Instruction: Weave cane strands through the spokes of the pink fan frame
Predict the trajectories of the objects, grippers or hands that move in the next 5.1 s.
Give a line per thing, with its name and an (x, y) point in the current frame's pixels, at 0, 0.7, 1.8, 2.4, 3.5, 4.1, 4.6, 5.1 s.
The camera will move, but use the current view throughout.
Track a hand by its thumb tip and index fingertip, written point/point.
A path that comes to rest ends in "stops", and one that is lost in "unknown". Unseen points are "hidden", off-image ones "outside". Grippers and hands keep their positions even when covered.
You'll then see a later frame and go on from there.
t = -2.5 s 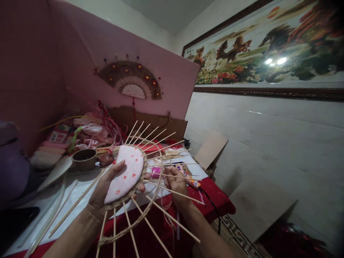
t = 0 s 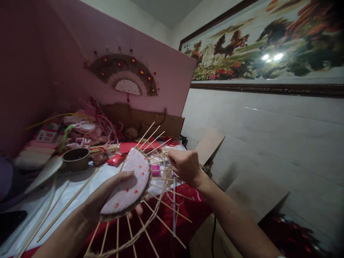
pink fan frame with bamboo spokes: (133, 185) (132, 182) (129, 181) (131, 186) (131, 185) (126, 173) (119, 169) (136, 148)
thin brown cane strand: (169, 159) (176, 159) (182, 152) (176, 154) (167, 163) (154, 172) (149, 176) (168, 178)
left hand: (137, 176)/(150, 178) (136, 175)/(145, 184) (130, 172)/(141, 179) (133, 177)/(145, 184) (133, 177)/(147, 183) (124, 172)/(127, 165) (112, 161)/(120, 154) (139, 154)/(145, 149)
right hand: (169, 156)/(170, 162) (179, 154)/(179, 156) (184, 148)/(188, 153) (173, 152)/(174, 157) (162, 161)/(161, 155) (145, 163)/(144, 168) (145, 179)/(142, 171) (147, 162)/(151, 149)

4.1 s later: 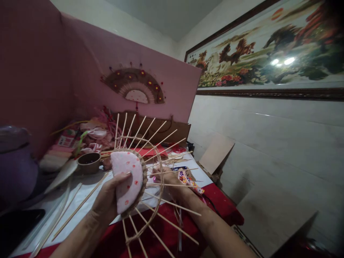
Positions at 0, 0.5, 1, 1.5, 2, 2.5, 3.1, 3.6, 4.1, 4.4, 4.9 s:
pink fan frame with bamboo spokes: (134, 178) (128, 174) (144, 154) (157, 164) (159, 168) (157, 174) stops
thin brown cane strand: (161, 178) (155, 182) (175, 185) (139, 199) (139, 195) (130, 193) (127, 193) (123, 195) (124, 195) (118, 196) (118, 197)
left hand: (132, 177)/(135, 170) (121, 165)/(129, 159) (147, 160)/(153, 155) (141, 173)/(140, 173) (125, 165)/(133, 157) (126, 171)/(130, 163) (130, 169)/(133, 159) (128, 169)/(136, 164) (130, 171)/(134, 165) (133, 171)/(130, 173) (130, 170)/(126, 172)
right hand: (152, 169)/(151, 173) (152, 184)/(149, 176) (155, 167)/(158, 155) (169, 151)/(161, 150) (168, 158)/(163, 157) (166, 161)/(162, 160) (164, 163)/(161, 162) stops

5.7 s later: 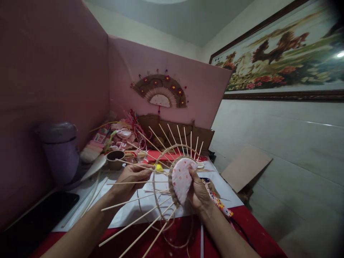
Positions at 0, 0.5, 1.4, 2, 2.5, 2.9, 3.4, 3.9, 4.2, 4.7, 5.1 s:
pink fan frame with bamboo spokes: (179, 179) (182, 174) (187, 170) (189, 168) (187, 168) (185, 168) (185, 169) (187, 168) (186, 168) (187, 168) (191, 166)
thin brown cane strand: (139, 199) (139, 203) (147, 215) (145, 218) (149, 219) (151, 221) (152, 223) (151, 222) (152, 221) (152, 221) (156, 219)
left hand: (154, 171)/(155, 170) (147, 175)/(151, 172) (150, 172)/(149, 171) (147, 171)/(148, 174) (154, 181)/(159, 186) (150, 182)/(153, 188) (152, 184)/(152, 189) (156, 181)/(161, 182) (155, 184)/(157, 191) (155, 183)/(159, 187) (150, 177)/(159, 175)
right hand: (186, 166)/(184, 165) (193, 163)/(187, 161) (196, 161)/(193, 160) (198, 160)/(196, 158) (198, 161)/(195, 159) (196, 161)/(196, 159) (196, 162)/(194, 159) (198, 161)/(196, 159) (198, 161)/(195, 159) (199, 161)/(197, 159) (201, 160)/(198, 159)

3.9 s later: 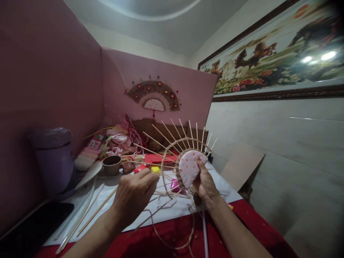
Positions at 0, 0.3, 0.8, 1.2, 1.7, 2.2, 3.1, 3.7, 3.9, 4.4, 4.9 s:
pink fan frame with bamboo spokes: (185, 167) (184, 167) (185, 166) (189, 165) (195, 162) (200, 162) (188, 167) (185, 170) stops
thin brown cane strand: (152, 221) (153, 220) (153, 220) (157, 217) (150, 206) (148, 207) (149, 209) (147, 211) stops
left hand: (155, 179)/(160, 180) (155, 183)/(157, 190) (154, 182)/(158, 185) (149, 175)/(158, 174) (149, 170)/(152, 172) (142, 166)/(143, 168) (159, 177)/(162, 172) (160, 178)/(159, 180) (160, 176)/(158, 177) (161, 180)/(162, 166) unknown
right hand: (195, 158)/(193, 157) (195, 158)/(192, 157) (196, 158)/(193, 157) (198, 157)/(195, 157) (206, 155)/(202, 154) (210, 155)/(204, 154) (198, 159)/(191, 158) (193, 161)/(188, 159) stops

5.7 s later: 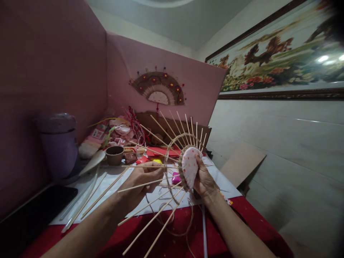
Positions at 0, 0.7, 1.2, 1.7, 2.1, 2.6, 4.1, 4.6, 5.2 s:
pink fan frame with bamboo spokes: (187, 165) (185, 166) (186, 165) (186, 166) (186, 166) (185, 166) (190, 166) (184, 165) (186, 152)
thin brown cane strand: (150, 204) (150, 204) (150, 204) (149, 204) (149, 206) (149, 206) (153, 208) (157, 214) (171, 220)
left hand: (166, 168)/(164, 178) (165, 170)/(162, 178) (165, 172)/(167, 170) (167, 169)/(166, 170) (167, 172)/(163, 175) (164, 174)/(158, 180) (173, 176)/(171, 175) (165, 169)/(164, 162) (165, 166)/(163, 161)
right hand: (195, 155)/(188, 152) (195, 155)/(186, 154) (195, 155)/(188, 152) (193, 156)/(186, 154) (193, 156)/(187, 153) (194, 155)/(186, 153) (195, 155)/(187, 154) (185, 156)/(180, 156) (183, 151)/(182, 151)

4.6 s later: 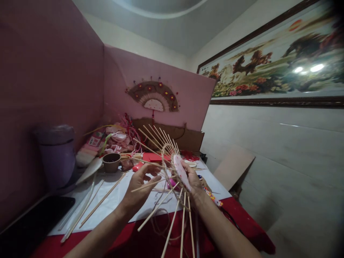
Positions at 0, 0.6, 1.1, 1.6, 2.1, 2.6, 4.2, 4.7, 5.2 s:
pink fan frame with bamboo spokes: (179, 171) (181, 158) (186, 163) (179, 159) (158, 157) (152, 163) (149, 165) stops
thin brown cane strand: (154, 219) (167, 223) (188, 209) (215, 215) (193, 210) (195, 212) (194, 200) (195, 212) (195, 210)
left hand: (161, 176)/(160, 169) (161, 173)/(159, 168) (175, 166)/(176, 171) (171, 157)/(169, 150) (165, 162)/(161, 154) (166, 169)/(158, 163) (161, 171)/(153, 165) stops
right hand: (179, 162)/(175, 162) (177, 158)/(177, 157) (175, 168)/(178, 169) (200, 178)/(194, 177) (214, 199)/(207, 197) (202, 184)/(197, 180) (198, 181)/(191, 170) unknown

